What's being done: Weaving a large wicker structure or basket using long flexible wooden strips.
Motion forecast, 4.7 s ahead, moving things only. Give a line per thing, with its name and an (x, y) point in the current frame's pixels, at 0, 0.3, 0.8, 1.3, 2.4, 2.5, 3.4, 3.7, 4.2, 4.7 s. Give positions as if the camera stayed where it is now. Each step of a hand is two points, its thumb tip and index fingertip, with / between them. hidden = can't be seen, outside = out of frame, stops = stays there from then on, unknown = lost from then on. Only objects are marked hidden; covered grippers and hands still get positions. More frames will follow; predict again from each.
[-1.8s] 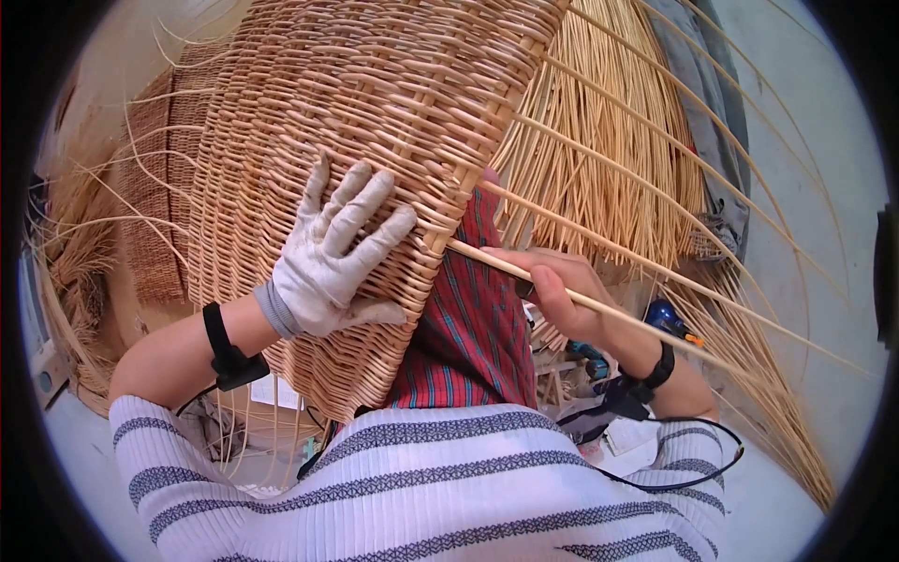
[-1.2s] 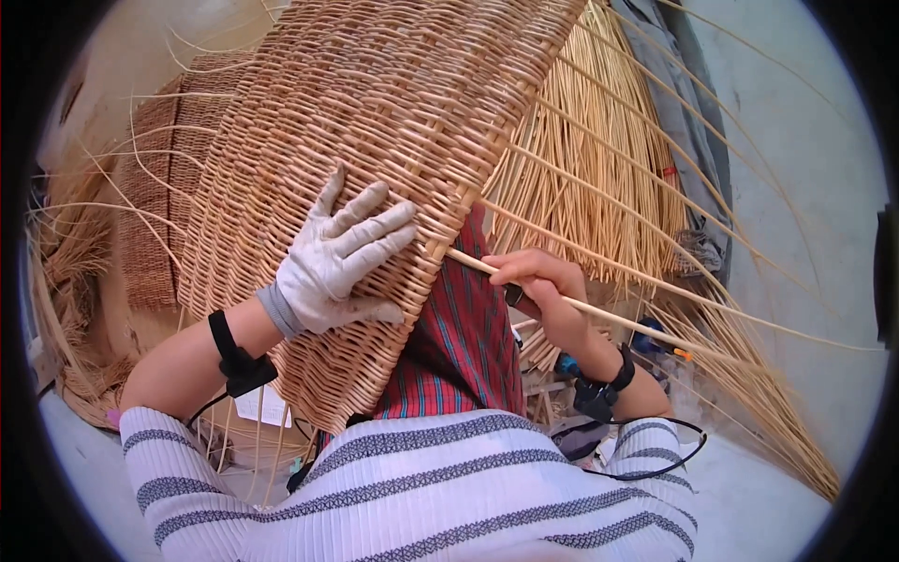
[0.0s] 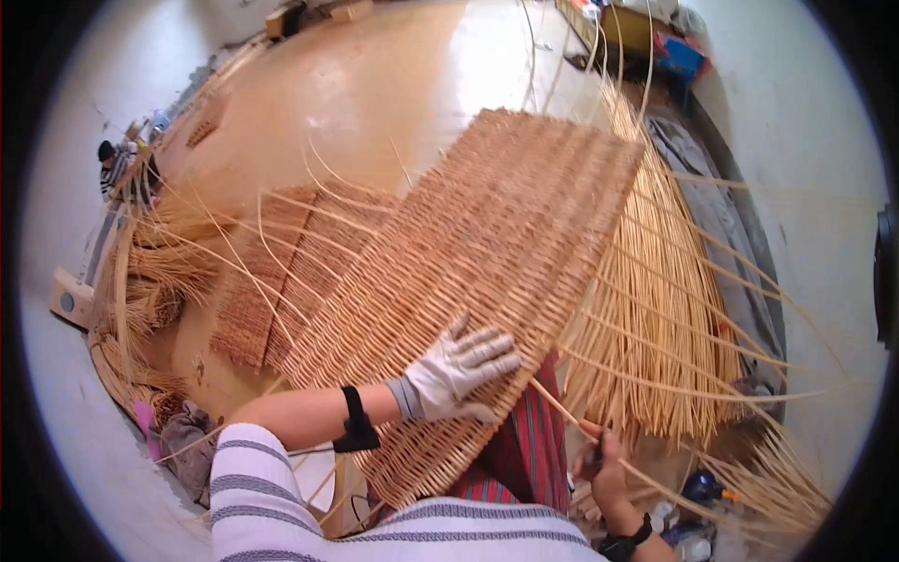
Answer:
large woven wicker panel: (471, 274) (474, 322) (465, 339) (463, 338) (481, 330) (480, 331) (494, 323) (499, 305) (496, 281) (472, 241)
knife with wooden handle: (596, 452) (586, 435) (568, 443) (564, 442) (553, 435) (550, 436) (553, 450) (564, 466) (554, 430) (558, 426)
left hand: (491, 424)/(515, 356) (491, 421)/(515, 347) (489, 427)/(525, 344) (481, 433)/(526, 353) (478, 452)/(526, 385) (477, 454)/(526, 384) (478, 441)/(520, 362) (438, 476)/(480, 401) (439, 450)/(461, 400) (424, 457)/(437, 416)
right hand: (610, 420)/(585, 413) (592, 442)/(567, 444) (568, 468)/(558, 441) (571, 469)/(556, 443) (564, 473)/(545, 445) (557, 478)/(536, 447) (544, 491)/(514, 436) (531, 492)/(527, 427) (569, 455)/(536, 436) (542, 365)/(549, 358)

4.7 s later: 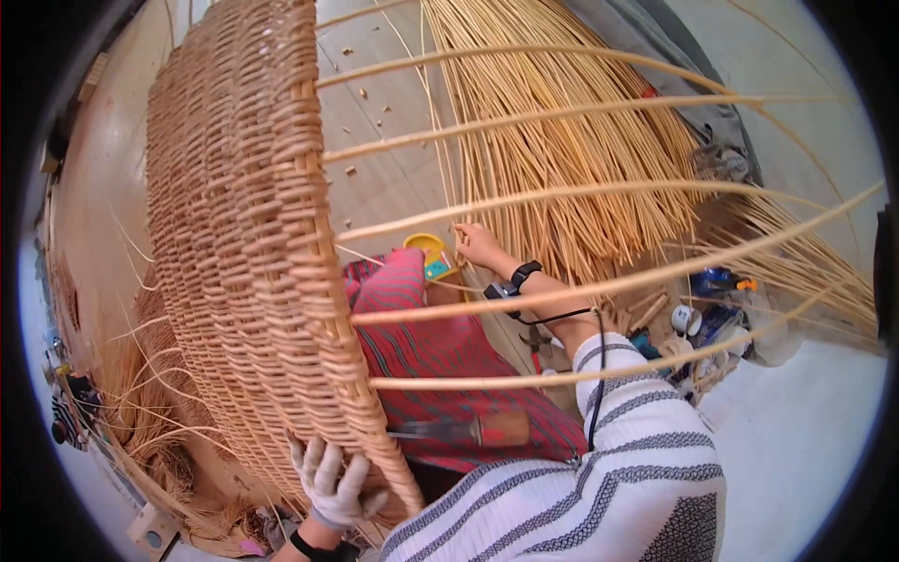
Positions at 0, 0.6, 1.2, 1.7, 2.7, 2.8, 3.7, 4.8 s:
large woven wicker panel: (242, 239) (237, 213) (248, 220) (244, 213) (241, 311) (237, 319) (272, 356) (275, 358)
long willow strip: hidden (445, 112) (439, 128) (424, 78) (765, 437) (743, 529) (610, 476) (574, 544)
left hand: (385, 493)/(359, 455) (386, 486)/(361, 451) (385, 486)/(363, 453) (382, 475)/(361, 444) (381, 457)/(363, 434) (382, 462)/(364, 440) (397, 463)/(351, 413) (396, 453)/(358, 392)
right hand: (454, 245)/(457, 230) (463, 216)/(461, 207) (444, 231)/(442, 214) (442, 232)/(445, 219) (691, 413)/(673, 397) (681, 491)/(672, 466) (530, 405)/(541, 400) (450, 415)/(412, 380)

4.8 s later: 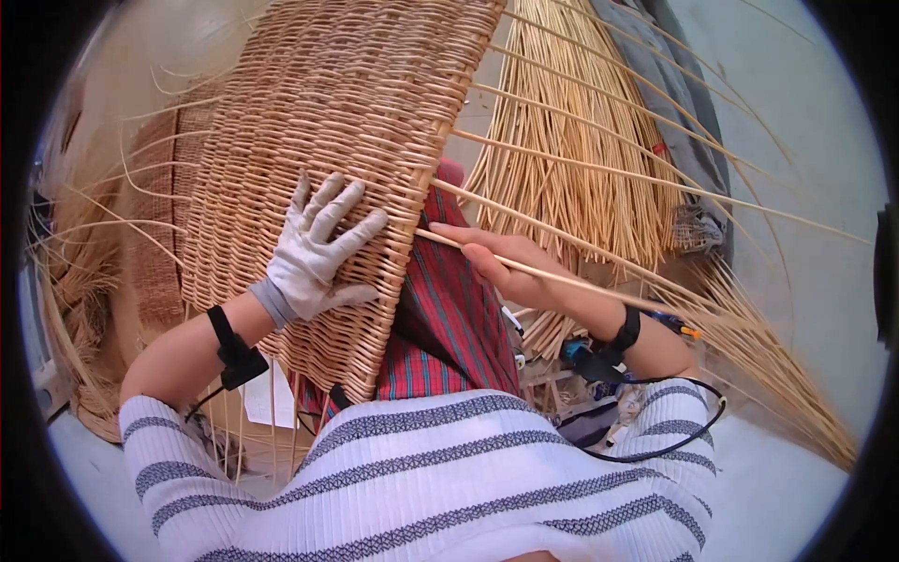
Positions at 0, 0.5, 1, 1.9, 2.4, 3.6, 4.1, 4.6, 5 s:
large woven wicker panel: (330, 155) (325, 152) (323, 150) (327, 134) (327, 128) (313, 194) (317, 207) (320, 186) (340, 130)
knife with wooden handle: (475, 254) (484, 242) (534, 301) (555, 131) (594, 45) (470, 324) (471, 320) (467, 319) (517, 209)
long willow strip: (590, 288) (577, 279) (577, 266) stops
left hand: (374, 298)/(382, 213) (378, 294)/(365, 193) (384, 290)/(368, 193) (379, 276)/(368, 198) (376, 269)/(366, 203) (372, 299)/(360, 202) (372, 303)/(380, 209) (370, 294)/(377, 213) (370, 292)/(372, 216)
right hand: (462, 245)/(434, 219) (480, 261)/(473, 242) (522, 324)/(519, 304) (555, 167)/(552, 119) (577, 53)/(578, 23) (490, 355)/(469, 319) (488, 346)/(465, 314) (486, 344)/(464, 304) (517, 239)/(509, 183)

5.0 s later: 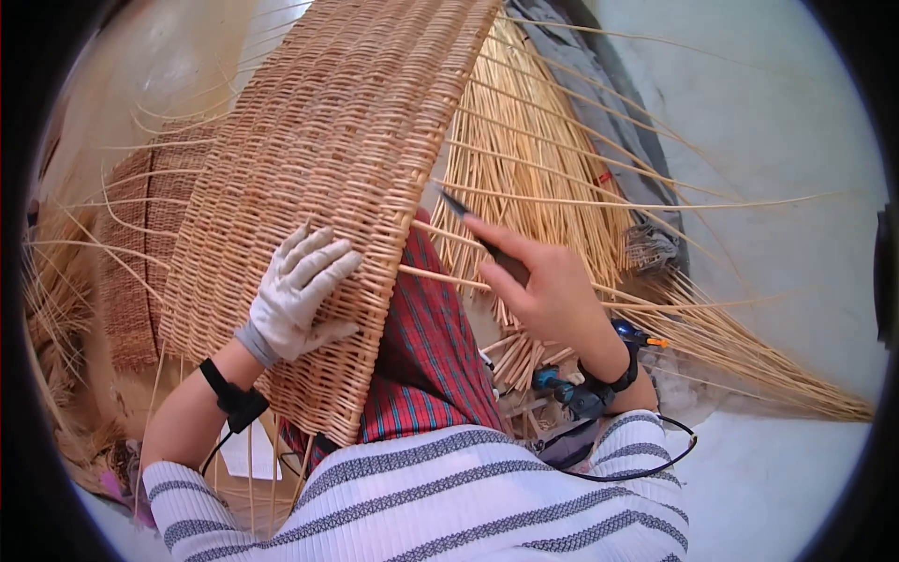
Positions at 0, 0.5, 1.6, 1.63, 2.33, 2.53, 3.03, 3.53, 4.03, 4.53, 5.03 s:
large woven wicker panel: (323, 176) (319, 174) (308, 228) (307, 231) (299, 238) (295, 227) (305, 213) (298, 224) (308, 212) (325, 170) (324, 194)
knife with wooden handle: (486, 239) (500, 123) (455, 347) (455, 345) (441, 349) (439, 348) (433, 347) (434, 325) (431, 326) (421, 323) (435, 349)
left hand: (353, 329)/(354, 256) (356, 330)/(362, 264) (359, 337)/(351, 239) (358, 339)/(351, 238) (355, 346)/(358, 237) (361, 346)/(367, 236) (363, 340)/(374, 243) (354, 347)/(363, 249) (351, 350)/(366, 254) (347, 343)/(355, 239) (347, 362)/(347, 261)
right hand: (487, 266)/(476, 219) (495, 153)/(496, 119) (468, 371)/(447, 341) (468, 372)/(446, 342) (454, 372)/(434, 343) (451, 373)/(433, 342) (444, 375)/(426, 344) (454, 344)/(426, 327) (442, 345)/(414, 326) (454, 338)/(394, 319) (447, 385)/(385, 341)

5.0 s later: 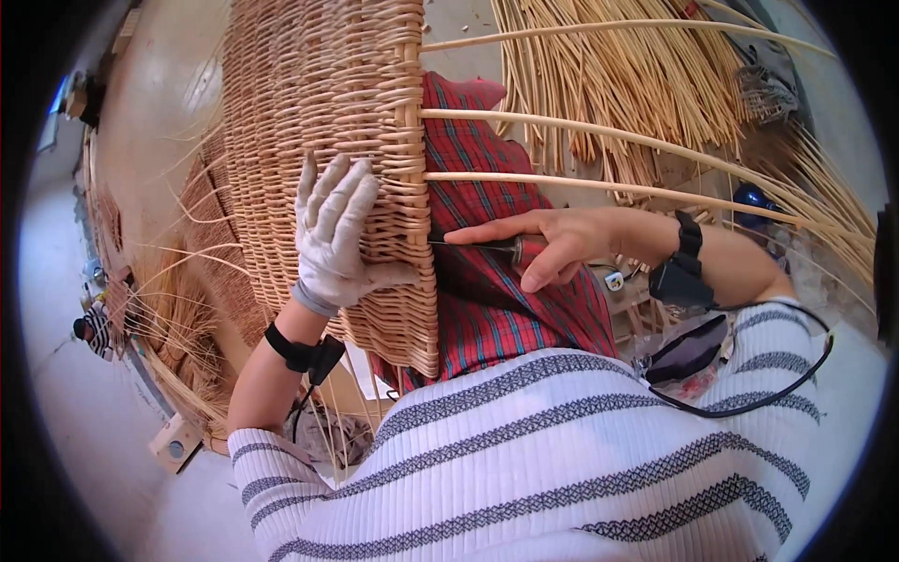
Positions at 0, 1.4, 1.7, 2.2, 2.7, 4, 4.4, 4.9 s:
large woven wicker panel: (326, 119) (310, 109) (329, 108) (336, 140) (336, 152) (353, 153) (364, 145) (319, 71)
knife with wooden handle: (506, 249) (499, 228) (499, 228) (499, 228) (499, 228) (527, 216) (517, 186) (534, 171)
long willow strip: hidden (519, 25) (521, 41) (735, 53) (530, 177) (583, 222) (543, 146) (685, 175)
left hand: (417, 278)/(375, 176) (432, 374)/(407, 324) (428, 349)/(408, 302) (422, 305)/(414, 265) (403, 277)/(367, 240) (429, 305)/(423, 222) (439, 307)/(437, 229) (449, 287)/(442, 220)
right hand: (527, 292)/(455, 245) (540, 134)/(541, 129) (545, 139)/(533, 139) (712, 146)/(704, 129) (466, 175)/(456, 149) (526, 201)/(502, 190) (505, 176)/(485, 186) (505, 194)/(479, 185)

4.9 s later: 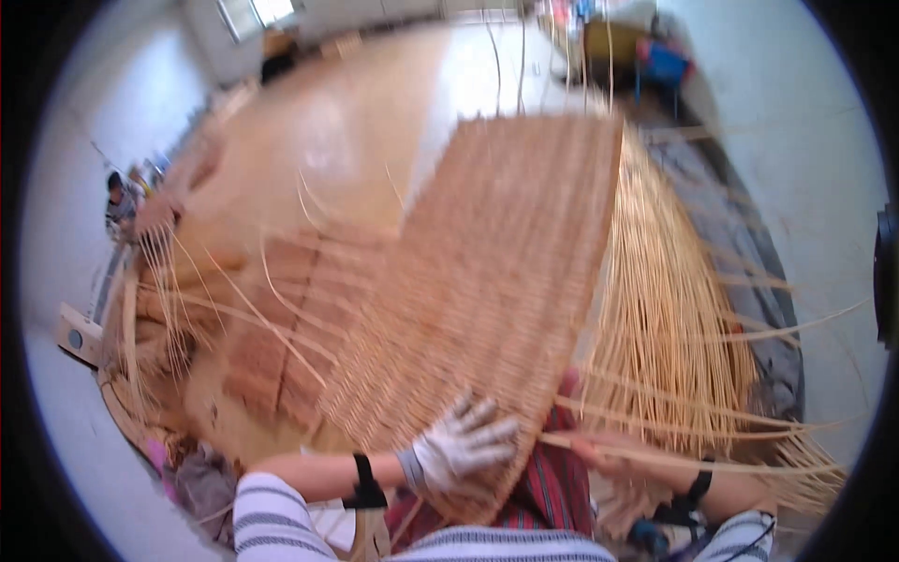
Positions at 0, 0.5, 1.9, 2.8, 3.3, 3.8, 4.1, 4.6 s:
large woven wicker panel: (492, 295) (491, 306) (469, 331) stops
knife with wooden handle: (588, 444) (596, 439) hidden (570, 481) stops
long willow strip: (688, 462) (570, 505) stops
left hand: (483, 496)/(510, 451) (491, 496)/(528, 448) (506, 480)/(526, 446) (508, 475)/(529, 442) stops
right hand: (567, 453)/(546, 439) (599, 450)/(597, 440) (601, 507)/(597, 477) (561, 508)/(556, 478) (556, 512)/(550, 495) (555, 511)/(548, 493) (558, 510)/(554, 494) (560, 505)/(552, 486)

